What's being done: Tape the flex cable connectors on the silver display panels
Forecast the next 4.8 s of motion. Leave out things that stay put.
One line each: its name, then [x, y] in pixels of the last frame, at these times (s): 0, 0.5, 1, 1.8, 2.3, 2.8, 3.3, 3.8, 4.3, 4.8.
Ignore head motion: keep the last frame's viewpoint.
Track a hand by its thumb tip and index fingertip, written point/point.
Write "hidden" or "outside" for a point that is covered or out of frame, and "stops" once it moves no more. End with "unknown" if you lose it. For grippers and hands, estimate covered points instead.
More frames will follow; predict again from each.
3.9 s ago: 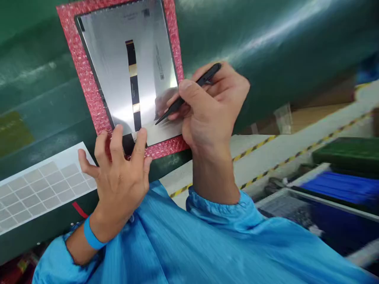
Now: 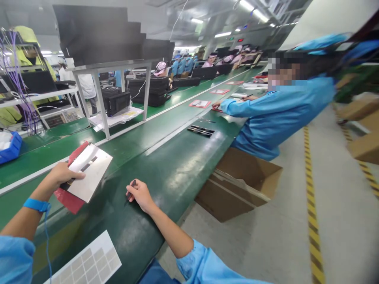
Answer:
black tweezers: [130, 193] [161, 196] [158, 200] [132, 218] [98, 220] [99, 217] [101, 215] [101, 216] [101, 216] [103, 214]
silver display panel with flex cable: [88, 171] [133, 201] [141, 209] stops
pink bubble wrap sleeve: [76, 180] [134, 212] [141, 217] [140, 210] stops
left hand: [87, 176]/[77, 172] [133, 206]/[128, 208] [132, 221]/[129, 224] [121, 255]/[122, 240] [88, 241]/[91, 235] [90, 241]/[92, 230] [86, 242]/[94, 230] stops
right hand: [125, 184]/[125, 185] [157, 186]/[156, 192] [155, 186]/[160, 192] [126, 211]/[134, 213] [89, 222]/[98, 219] [92, 218]/[100, 216] [93, 218]/[100, 215] [93, 217]/[101, 215] [92, 217]/[101, 215] [95, 215]/[104, 213]

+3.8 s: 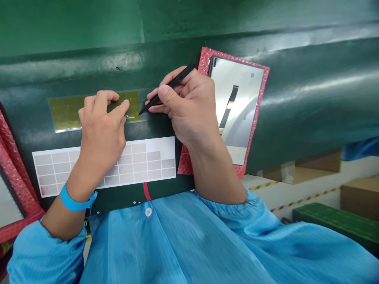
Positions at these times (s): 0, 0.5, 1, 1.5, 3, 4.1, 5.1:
black tweezers: [167, 89] [167, 89] [185, 87] [297, 121] [287, 122] stops
silver display panel with flex cable: [232, 110] [232, 110] [232, 110] [232, 110] [250, 101] [250, 100] [246, 100]
pink bubble wrap sleeve: [226, 113] [226, 113] [226, 113] [226, 113] [237, 106] [238, 105] [234, 106]
small yellow tape piece: [134, 118] [134, 117] [141, 117] [223, 138] [214, 142] stops
left hand: [118, 118]/[130, 108] [117, 119]/[132, 109] [117, 117]/[129, 106] [182, 146]/[192, 130] [212, 156]/[230, 140] [213, 156]/[230, 139] [213, 153]/[221, 140]
right hand: [154, 82]/[161, 87] [153, 82]/[162, 87] [176, 77]/[177, 86] [299, 110]/[293, 114] [269, 113]/[288, 119] [267, 112]/[285, 120] [265, 116]/[290, 120]

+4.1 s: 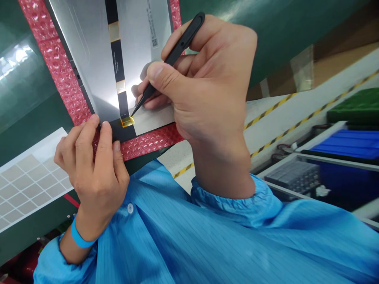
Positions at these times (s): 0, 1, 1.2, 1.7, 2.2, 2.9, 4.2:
black tweezers: [168, 65] [171, 64] [170, 66] [167, 67] [168, 64] [169, 63] [185, 56]
left hand: [116, 149]/[120, 122] [114, 146]/[120, 124] [114, 146]/[119, 125] [114, 146]/[119, 125] [114, 144]/[120, 124] [114, 144]/[123, 122] [119, 151]/[136, 122]
right hand: [140, 63]/[163, 66] [146, 67]/[166, 63] [144, 67]/[167, 64] [140, 69]/[164, 66] [141, 68]/[167, 67] [142, 69]/[165, 66] [163, 61]/[180, 62]

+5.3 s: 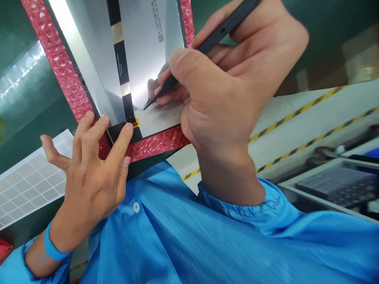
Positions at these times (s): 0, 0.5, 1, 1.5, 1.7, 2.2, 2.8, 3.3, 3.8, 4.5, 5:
black tweezers: [203, 50] [196, 56] [178, 69] [57, 154] [62, 145] [49, 145] [64, 145] [51, 159] [164, 82] [165, 78] [163, 79]
silver display panel with flex cable: [123, 55] [115, 43] [115, 73] [115, 73] [115, 73] [115, 73] [115, 73] [115, 73] [115, 73] [112, 44] [112, 46]
pink bubble wrap sleeve: [117, 67] [110, 54] [111, 86] [111, 86] [111, 86] [111, 86] [111, 86] [111, 86] [111, 86] [108, 55] [108, 56]
small grey tape piece: hidden hidden hidden [78, 161] [78, 161] [78, 161] [78, 161] [63, 176] [129, 131] [126, 128] [123, 129]
left hand: [120, 159]/[132, 129] [122, 154]/[134, 127] [78, 188]/[82, 171] [54, 196]/[44, 179] [70, 180]/[58, 162] [73, 175]/[52, 154] [78, 173]/[61, 157] [76, 173]/[57, 158] [96, 164]/[96, 151] [118, 150]/[117, 133] [116, 149]/[127, 136]
right hand: [176, 57]/[203, 56] [167, 53]/[191, 53] [167, 54]/[190, 52] [36, 156]/[63, 142] [42, 149]/[64, 136] [22, 150]/[54, 130] [54, 148]/[62, 139] [30, 163]/[55, 149] [135, 70]/[165, 72] [145, 77]/[161, 75] [139, 75]/[162, 75]

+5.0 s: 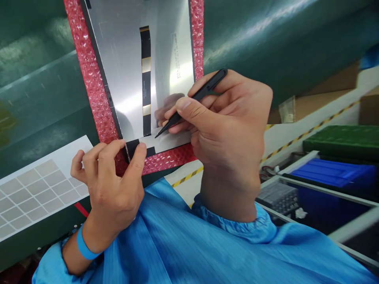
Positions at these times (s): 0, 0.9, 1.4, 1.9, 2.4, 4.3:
black tweezers: [191, 103] [194, 103] [195, 104] [197, 104] [199, 105] hidden
silver display panel with flex cable: [143, 67] [143, 65] [161, 95] [154, 83] [142, 75] [25, 201]
pink bubble wrap sleeve: [140, 75] [139, 73] [159, 103] [155, 90] [138, 85] outside
small grey tape piece: [147, 142] [157, 154] stops
left hand: [130, 159]/[144, 147] [131, 160]/[144, 148] [157, 177]/[151, 154] [156, 174]/[145, 146] [145, 162]/[143, 136] unknown
right hand: [168, 96]/[189, 100] [173, 102]/[193, 101] unknown

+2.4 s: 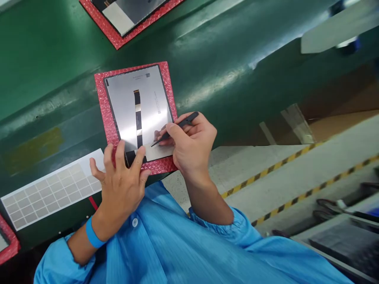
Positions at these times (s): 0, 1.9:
silver display panel with flex cable: [141, 113] [68, 183]
pink bubble wrap sleeve: [138, 118] [59, 228]
left hand: [145, 168]/[143, 149] [25, 243]/[53, 201]
right hand: [167, 124]/[175, 123] [79, 184]/[101, 176]

